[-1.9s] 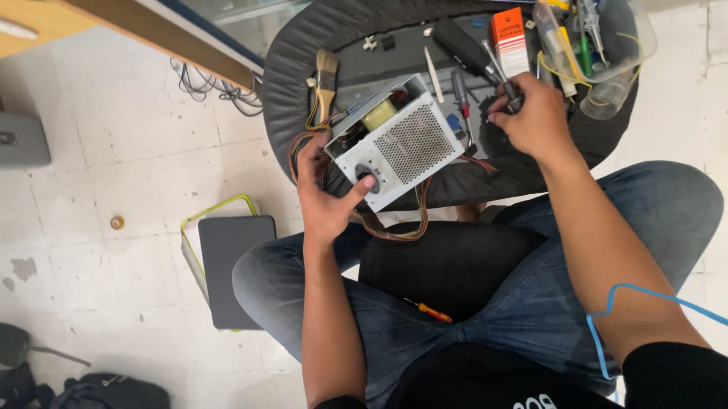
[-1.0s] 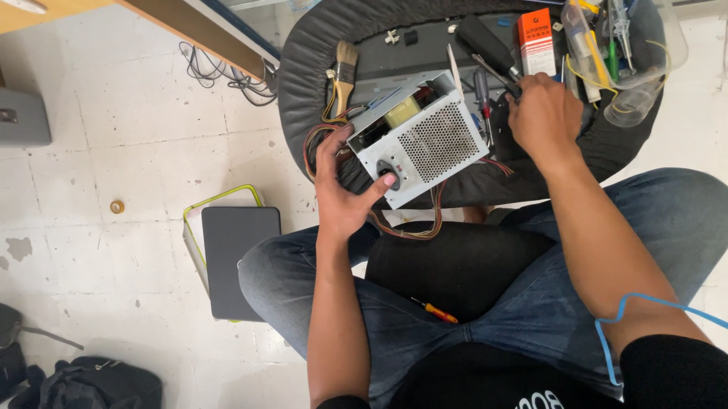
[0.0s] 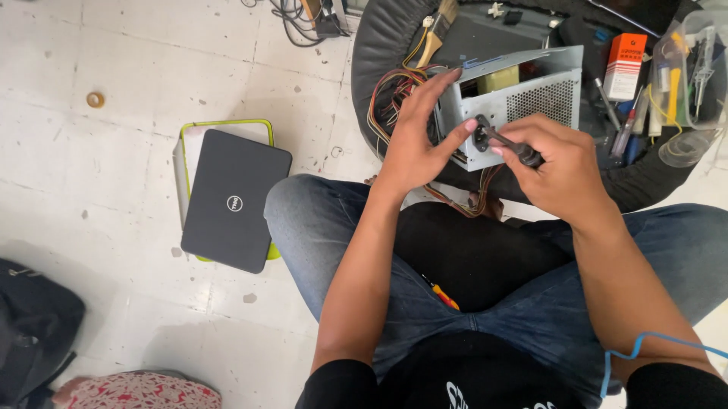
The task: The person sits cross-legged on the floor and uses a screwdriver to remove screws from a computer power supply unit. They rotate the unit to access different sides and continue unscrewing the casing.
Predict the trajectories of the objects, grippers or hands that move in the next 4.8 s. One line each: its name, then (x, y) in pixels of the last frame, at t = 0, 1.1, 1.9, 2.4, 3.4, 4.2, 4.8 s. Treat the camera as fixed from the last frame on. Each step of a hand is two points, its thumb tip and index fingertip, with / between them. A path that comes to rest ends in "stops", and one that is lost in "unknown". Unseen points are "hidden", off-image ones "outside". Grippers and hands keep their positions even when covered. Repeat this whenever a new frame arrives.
silver computer power supply unit: (514, 106) (512, 111) (529, 109) (519, 112) (517, 106) (507, 106) (506, 119)
large dark-handled screwdriver: (513, 147) (508, 146) (601, 108) (554, 109) (568, 124) (497, 125) (597, 177)
right hand: (493, 147)/(501, 139) (485, 152)/(494, 147) (580, 130)/(586, 126) (552, 124)/(555, 117) (521, 115)/(522, 111) (482, 123)/(483, 114) (605, 191)/(623, 168)

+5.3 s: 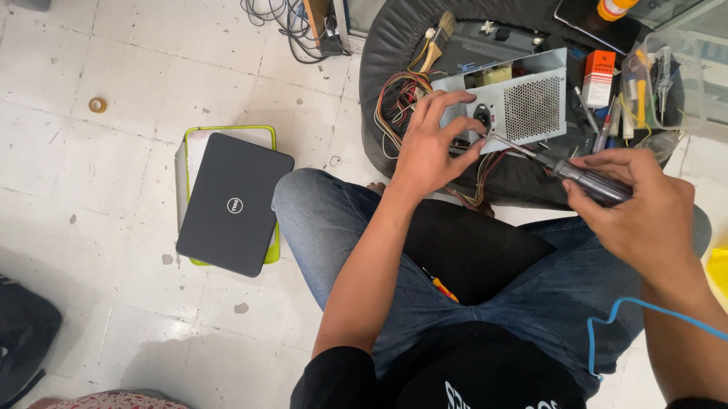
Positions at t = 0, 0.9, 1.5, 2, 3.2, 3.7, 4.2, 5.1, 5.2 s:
large dark-handled screwdriver: (557, 167) (544, 149) (534, 141) (525, 147) (519, 151) (517, 146) (509, 148) (519, 146) (522, 145)
left hand: (484, 138)/(480, 131) (484, 138)/(481, 132) (510, 158)/(493, 116) (501, 147)/(504, 135) (495, 138)/(490, 122) (499, 143)/(489, 119) (494, 140)/(487, 135) (499, 156)/(468, 63) (498, 153)/(466, 62)
right hand: (567, 182)/(594, 157) (552, 161)/(586, 140) (527, 162)/(594, 129) (575, 167)/(583, 148) (561, 173)/(566, 145) (535, 160)/(582, 141) (555, 167)/(545, 144) (535, 168)/(574, 139) (527, 162)/(598, 145)

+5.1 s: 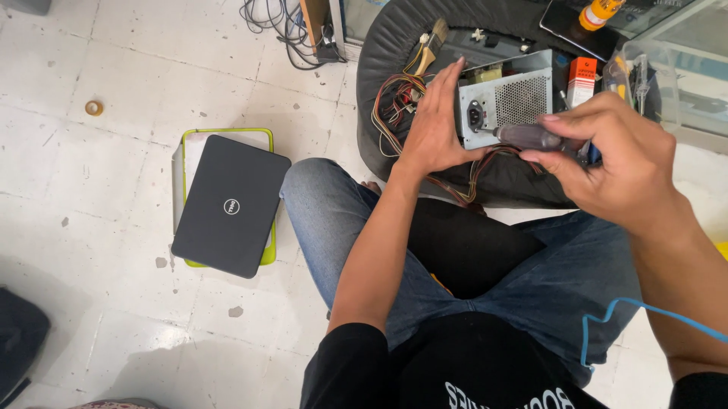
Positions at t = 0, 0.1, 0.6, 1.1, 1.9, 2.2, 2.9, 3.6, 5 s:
large dark-handled screwdriver: (508, 134) (511, 135) (509, 140) (517, 138) (526, 129) (533, 116) (528, 112) (519, 97) (518, 110)
left hand: (490, 152)/(460, 63) (490, 149)/(459, 62) (495, 149)/(458, 62) (492, 148)/(459, 59) (497, 153)/(466, 71) (472, 117)/(468, 97) (471, 112)/(472, 104) (496, 110)/(474, 84) (491, 123)/(476, 99)
right hand: (524, 155)/(559, 127) (517, 150)/(581, 133) (559, 141)/(530, 135) (580, 145)/(541, 131) (553, 146)/(539, 118) (556, 132)/(549, 109) (549, 126)/(543, 103) (524, 111)/(572, 55) (562, 137)/(548, 109)

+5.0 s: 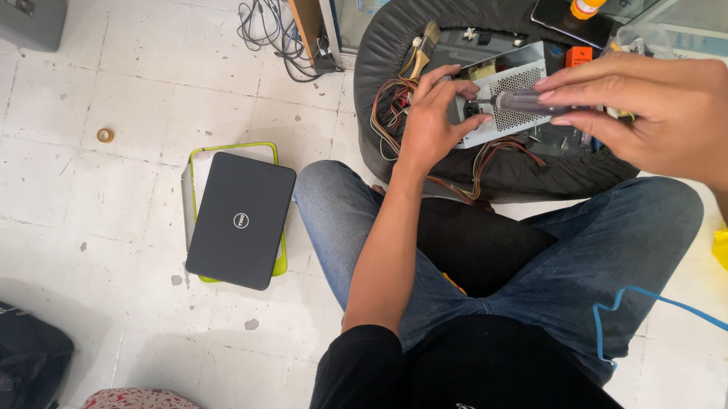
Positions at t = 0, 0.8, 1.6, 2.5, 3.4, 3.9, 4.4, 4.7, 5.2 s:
large dark-handled screwdriver: (514, 101) (511, 99) (513, 91) (514, 93) (511, 98) (501, 101) (499, 99) (510, 90) (508, 94)
left hand: (490, 117)/(473, 94) (479, 105)/(476, 97) (500, 114)/(489, 80) (501, 115)/(451, 57) (497, 105)/(461, 62) stops
right hand: (560, 124)/(544, 98) (554, 105)/(548, 86) (560, 97)/(562, 58) (550, 95)/(537, 75) (517, 101)/(573, 105) (553, 90)/(551, 103) (540, 93)/(555, 107) (517, 87)/(545, 97) (553, 99)/(552, 91)

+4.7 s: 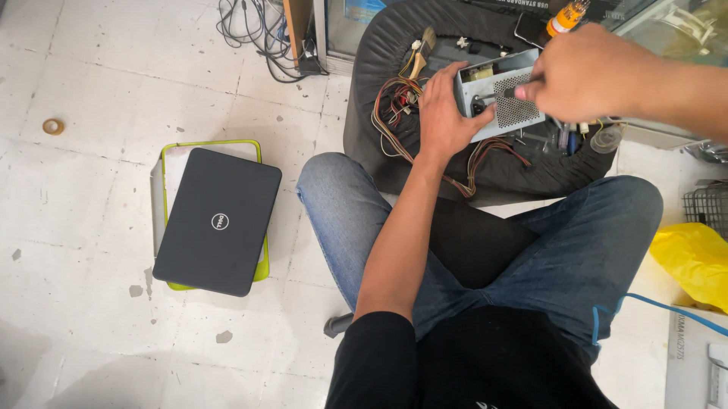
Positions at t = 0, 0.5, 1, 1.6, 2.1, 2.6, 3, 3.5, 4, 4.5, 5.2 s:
large dark-handled screwdriver: (512, 92) (510, 96) (502, 97) (498, 94) (516, 92) (504, 93) (499, 97) (510, 94) (507, 92) (493, 101) (494, 96)
right hand: (521, 89)/(542, 100) (553, 100)/(550, 94) (537, 94)/(550, 107) (532, 95)/(541, 101) (525, 109)/(548, 73) (541, 99)/(548, 94) (535, 106)/(532, 108) (523, 100)/(532, 73) (513, 86)/(537, 86) (543, 110)/(540, 120) (537, 99)/(540, 109)

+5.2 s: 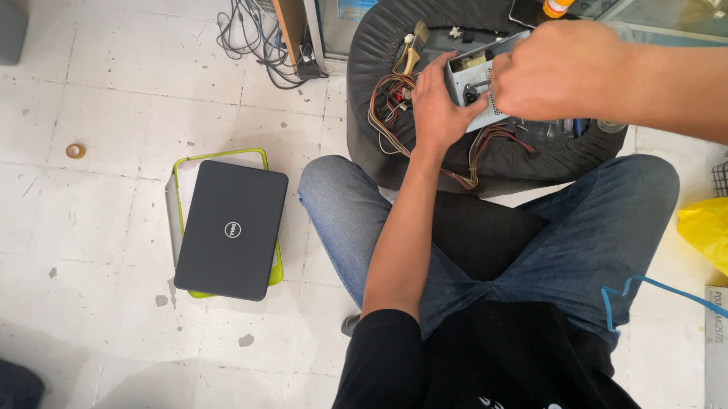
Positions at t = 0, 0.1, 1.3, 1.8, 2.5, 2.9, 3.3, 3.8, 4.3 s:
large dark-handled screwdriver: (487, 83) (487, 81) (536, 95) (519, 110) (512, 108) stops
right hand: (532, 83)/(536, 92) (536, 81)/(545, 87) (559, 104)/(566, 86) (537, 113)/(544, 102) (565, 100)/(546, 106) stops

